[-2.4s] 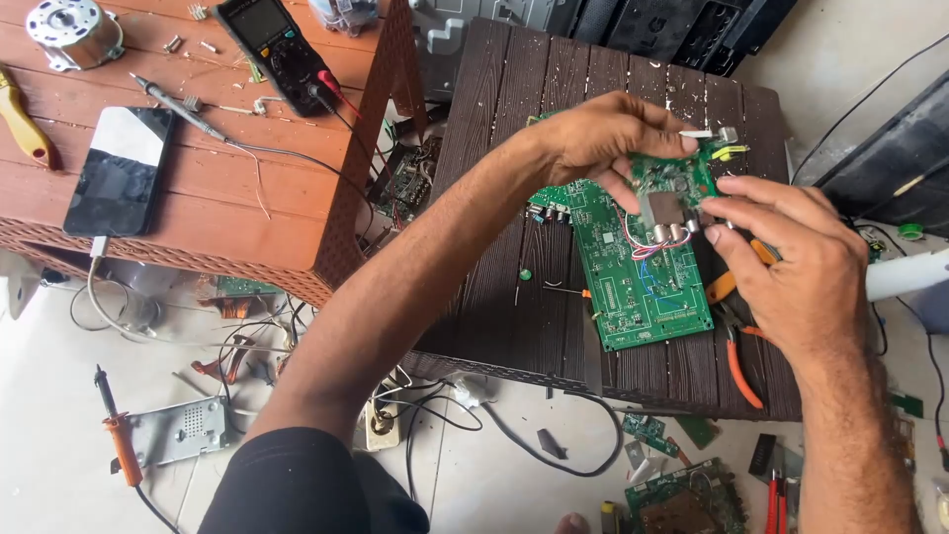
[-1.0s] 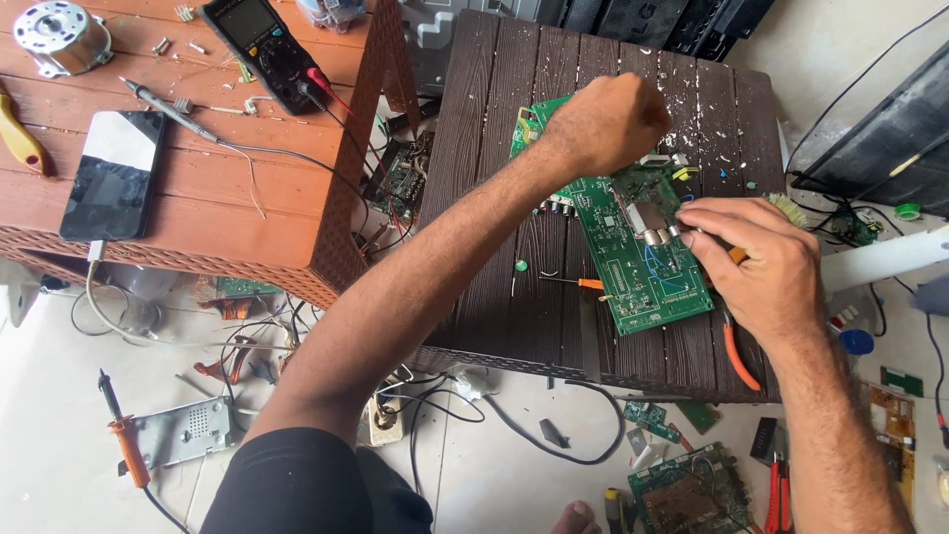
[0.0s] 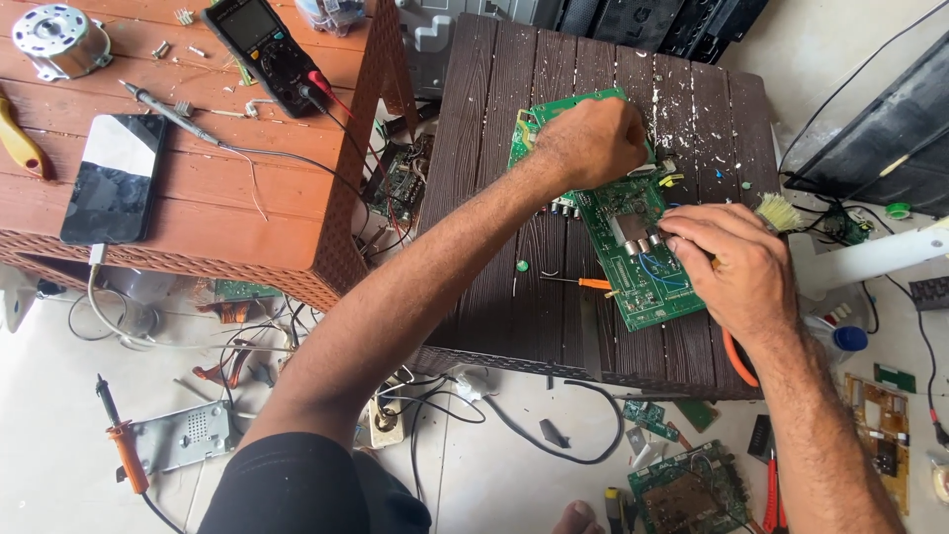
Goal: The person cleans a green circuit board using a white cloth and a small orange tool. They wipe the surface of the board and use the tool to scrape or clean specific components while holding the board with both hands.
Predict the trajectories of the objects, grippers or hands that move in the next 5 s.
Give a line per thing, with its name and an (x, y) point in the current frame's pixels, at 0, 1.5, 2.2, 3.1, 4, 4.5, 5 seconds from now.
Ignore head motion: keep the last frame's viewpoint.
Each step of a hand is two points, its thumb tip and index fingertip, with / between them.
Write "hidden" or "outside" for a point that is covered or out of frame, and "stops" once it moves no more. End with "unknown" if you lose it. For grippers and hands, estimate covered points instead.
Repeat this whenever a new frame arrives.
small green circuit board with metal tuner: (635, 211) (637, 206) (637, 206) (674, 178) (757, 139) (658, 172) (636, 197)
left hand: (639, 152)/(635, 156) (605, 161)/(630, 164) (619, 170)/(634, 167) (673, 131)/(669, 136) (745, 139)/(697, 106) (627, 167)/(644, 149) (604, 166)/(640, 158)
right hand: (673, 232)/(663, 225) (673, 234)/(661, 220) (673, 237)/(662, 222) (707, 220)/(710, 193) (760, 199)/(754, 172) (682, 224)/(689, 197) (670, 227)/(657, 213)

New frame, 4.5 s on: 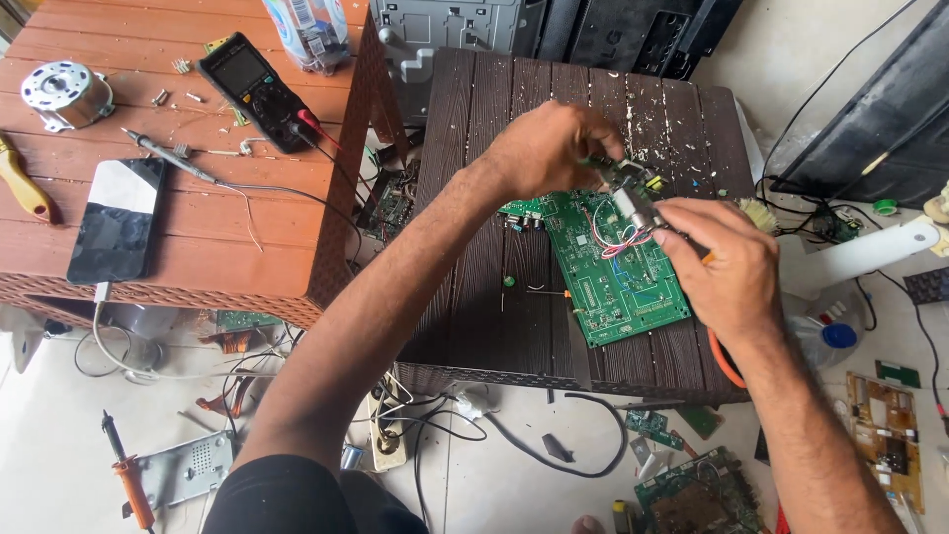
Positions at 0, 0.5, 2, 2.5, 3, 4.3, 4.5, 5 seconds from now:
small green circuit board with metal tuner: (629, 185) (605, 209) (615, 210) (620, 212) (616, 211) (636, 222) (639, 222) (672, 200)
large green circuit board with RCA jacks and red capacitor: (611, 270) (611, 270) (611, 270) (611, 270) (611, 270) (611, 270) (611, 270) (654, 247)
left hand: (600, 182)/(614, 165) (580, 182)/(613, 173) (548, 252)/(608, 193) (551, 250)/(606, 192) (550, 254)/(607, 188) (561, 244)/(622, 209) (576, 228)/(626, 207) (621, 198)/(665, 180)
right hand: (656, 233)/(659, 208) (645, 237)/(632, 224) (655, 236)/(637, 214) (657, 237)/(640, 214) (653, 238)/(639, 216) (655, 232)/(638, 222) (657, 229)/(638, 218) (683, 213)/(669, 196)

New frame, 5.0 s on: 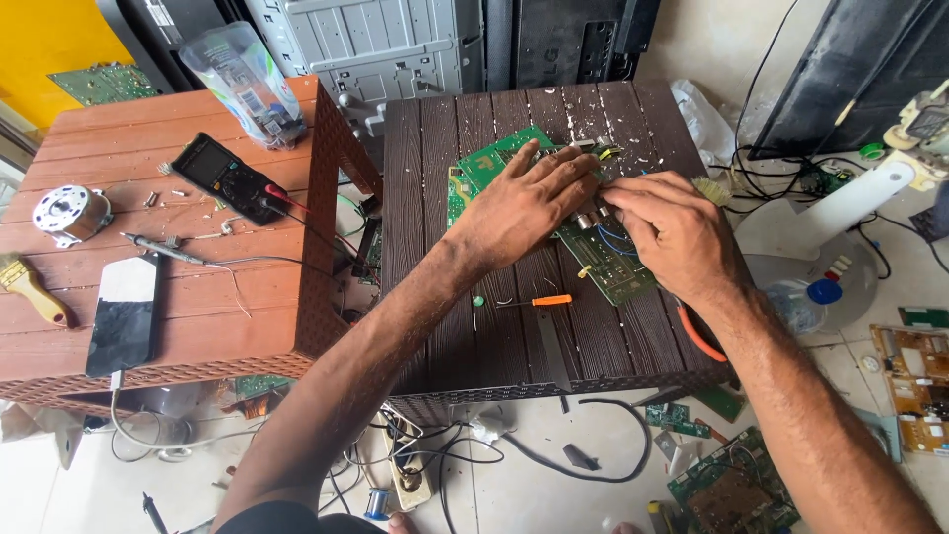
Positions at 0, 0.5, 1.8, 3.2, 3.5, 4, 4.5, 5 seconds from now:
small green circuit board with metal tuner: (593, 200) (659, 138) (766, 59) (576, 244) stops
large green circuit board with RCA jacks and red capacitor: (601, 245) (651, 205) (637, 83) outside (625, 26) (612, 60) (596, 104) (611, 121)
left hand: (560, 205)/(596, 181) (604, 130)/(666, 67) (526, 112)/(573, 30) (597, 85)/(564, 107) (612, 101)/(548, 149) (601, 114)/(577, 138) (582, 140)/(535, 168) (587, 169)/(542, 178)
right hand: (623, 208)/(605, 195) (680, 154)/(668, 128) (766, 129)/(779, 100) (730, 164)/(715, 206) (675, 199)/(683, 168) (658, 199)/(662, 179) (620, 207)/(636, 207) (630, 204)/(629, 211)

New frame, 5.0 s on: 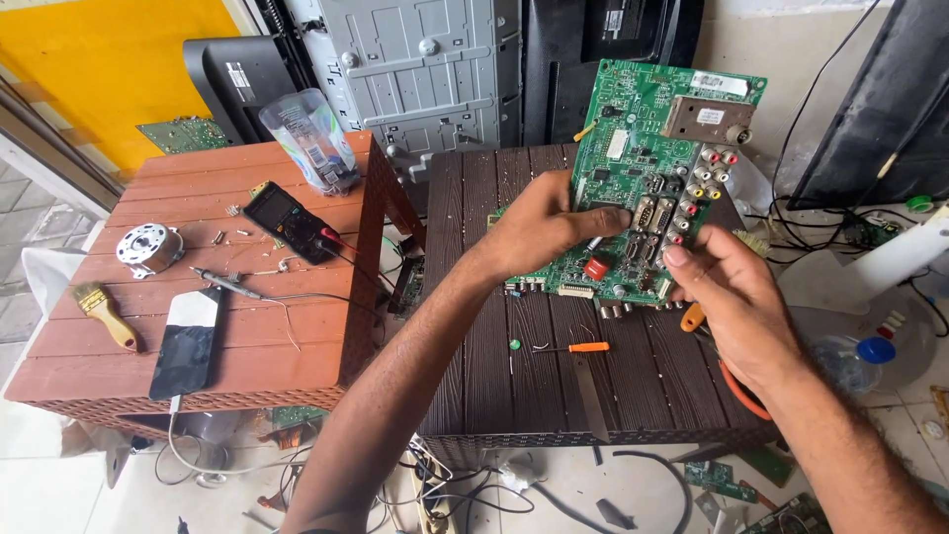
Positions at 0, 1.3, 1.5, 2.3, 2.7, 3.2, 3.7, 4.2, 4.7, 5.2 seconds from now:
large green circuit board with RCA jacks and red capacitor: (652, 181) (701, 239) (697, 244) (645, 296) (662, 310) stops
medium green circuit board with white wires: hidden (573, 195) (544, 162) (596, 178) (621, 194) (640, 212) (645, 232) (647, 266) (648, 227) (670, 221)
left hand: (629, 224)/(586, 231) (561, 212)/(570, 182) (520, 170)/(539, 155) (563, 159)/(575, 152) (600, 171)/(610, 178) (626, 190)/(627, 193) (631, 213)/(642, 194) (645, 241)/(668, 217) (639, 204)/(654, 183) (658, 210)/(680, 183)
right hand: (670, 256)/(668, 262) (716, 256)/(717, 248) (712, 260)/(704, 242) (662, 305)/(717, 316) (699, 244)/(718, 217) (701, 232)/(705, 224) (751, 211)/(752, 214) (744, 220)/(751, 224) (702, 245)/(727, 237) (722, 210)/(727, 222)

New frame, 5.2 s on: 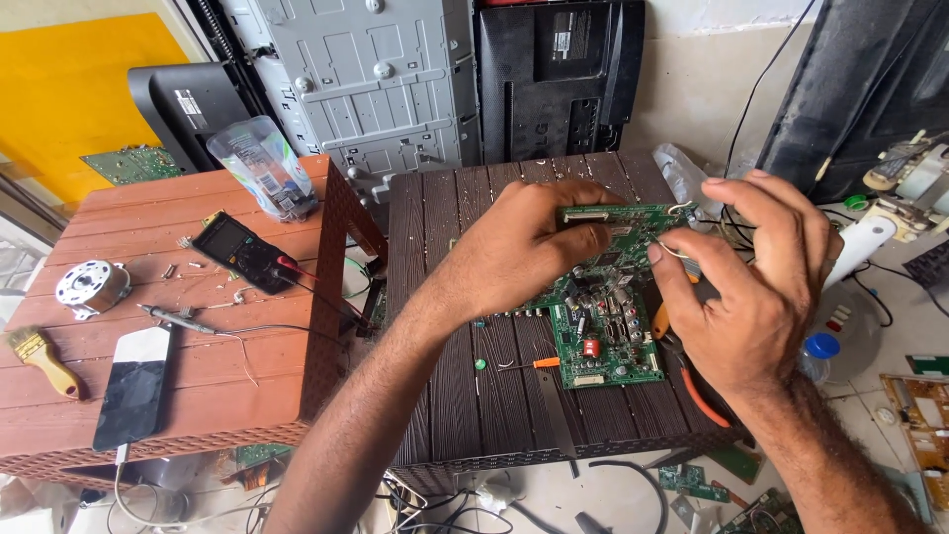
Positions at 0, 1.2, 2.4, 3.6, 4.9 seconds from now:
medium green circuit board with white wires: (615, 245) (650, 240) (611, 246) (631, 238) (625, 265)
green circuit board with gold outline trace: (526, 307) (526, 307) (526, 307) (526, 307) (473, 252)
left hand: (603, 234)/(624, 207) (622, 243)/(645, 213) (596, 208)/(612, 205) (547, 283)/(548, 211) (497, 211)/(483, 217)
right hand: (664, 231)/(669, 243) (675, 231)/(692, 240) (707, 239)/(717, 243) (686, 241)/(708, 231) (663, 263)/(670, 252)

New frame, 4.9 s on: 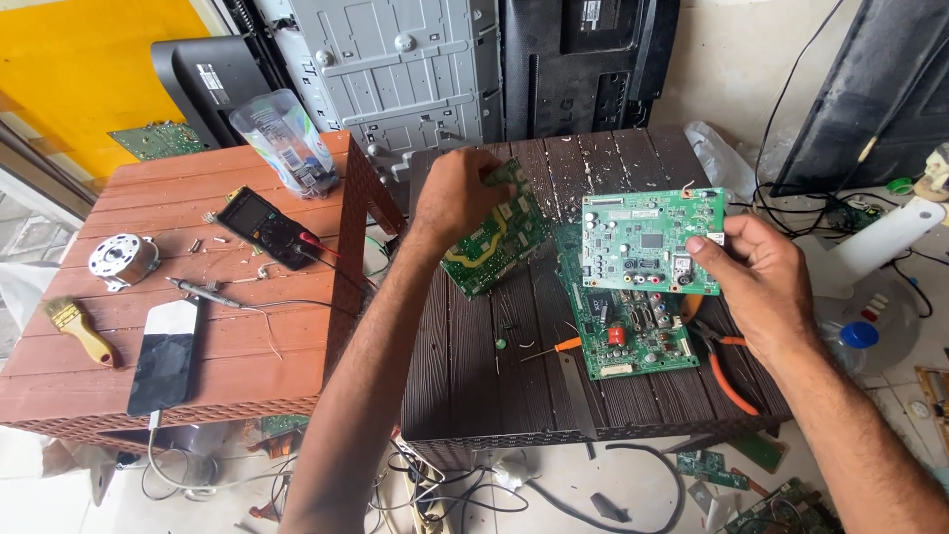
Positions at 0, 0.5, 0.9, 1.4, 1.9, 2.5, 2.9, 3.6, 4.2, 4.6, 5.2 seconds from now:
medium green circuit board with white wires: (652, 243) (637, 253) (631, 266) (626, 269) (598, 280) stops
green circuit board with gold outline trace: (492, 230) (495, 156) (497, 142) (504, 150) (591, 191) (612, 194) (630, 196) (645, 223) (489, 128) (478, 163) (520, 184)
small orange screwdriver: (562, 347) (562, 347) (562, 347) (562, 347) (562, 347) (562, 347) (562, 347) (562, 347) (562, 347) (560, 348) (589, 250)
left hand: (517, 189)/(502, 195) (490, 108)/(486, 110) (479, 91)/(482, 85) (492, 93)/(490, 98) (582, 139)/(576, 137) (620, 158)/(595, 143) (631, 193)/(636, 154) (533, 167)/(592, 96) (485, 117)/(519, 117) (481, 143)/(520, 151) (521, 174)/(553, 180)
right hand: (689, 245)/(698, 233) (682, 253)/(691, 244) (679, 263)/(685, 254) (675, 252)/(704, 250) (638, 257)/(637, 225) (645, 259)/(651, 230) (671, 237)/(691, 250) (761, 195)/(734, 187) (586, 282)/(574, 263) (573, 347)/(569, 343) (613, 264)/(613, 241)

